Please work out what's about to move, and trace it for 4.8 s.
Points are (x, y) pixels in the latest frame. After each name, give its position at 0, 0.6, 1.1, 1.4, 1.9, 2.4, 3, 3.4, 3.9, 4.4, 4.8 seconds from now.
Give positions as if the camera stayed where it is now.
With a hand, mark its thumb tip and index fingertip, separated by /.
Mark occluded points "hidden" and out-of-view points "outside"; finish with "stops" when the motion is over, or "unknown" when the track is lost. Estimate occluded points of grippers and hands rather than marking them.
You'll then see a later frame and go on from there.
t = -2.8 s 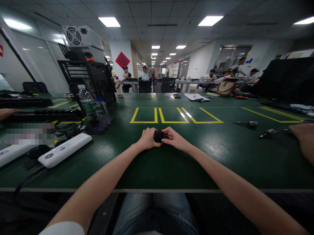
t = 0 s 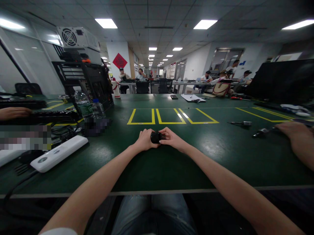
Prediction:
black round screw-on cap: (155, 137) (156, 137) (166, 140) (168, 139) (102, 157) (78, 163) (143, 140) (158, 140) stops
black base with threaded stud: hidden (152, 137) (155, 136) (154, 135) (96, 161) hidden hidden hidden hidden hidden hidden
left hand: (159, 145)/(155, 135) (159, 145)/(155, 135) (160, 142)/(153, 136) (159, 143)/(153, 136) (105, 167)/(106, 153) unknown
right hand: (160, 141)/(160, 133) (162, 137)/(159, 132) (164, 146)/(163, 137) (165, 145)/(166, 137) (102, 165)/(108, 148) (78, 168)/(84, 157) (146, 140)/(146, 138) (163, 140)/(162, 136) (162, 144)/(163, 137) (162, 141)/(161, 138) (163, 140)/(162, 139)

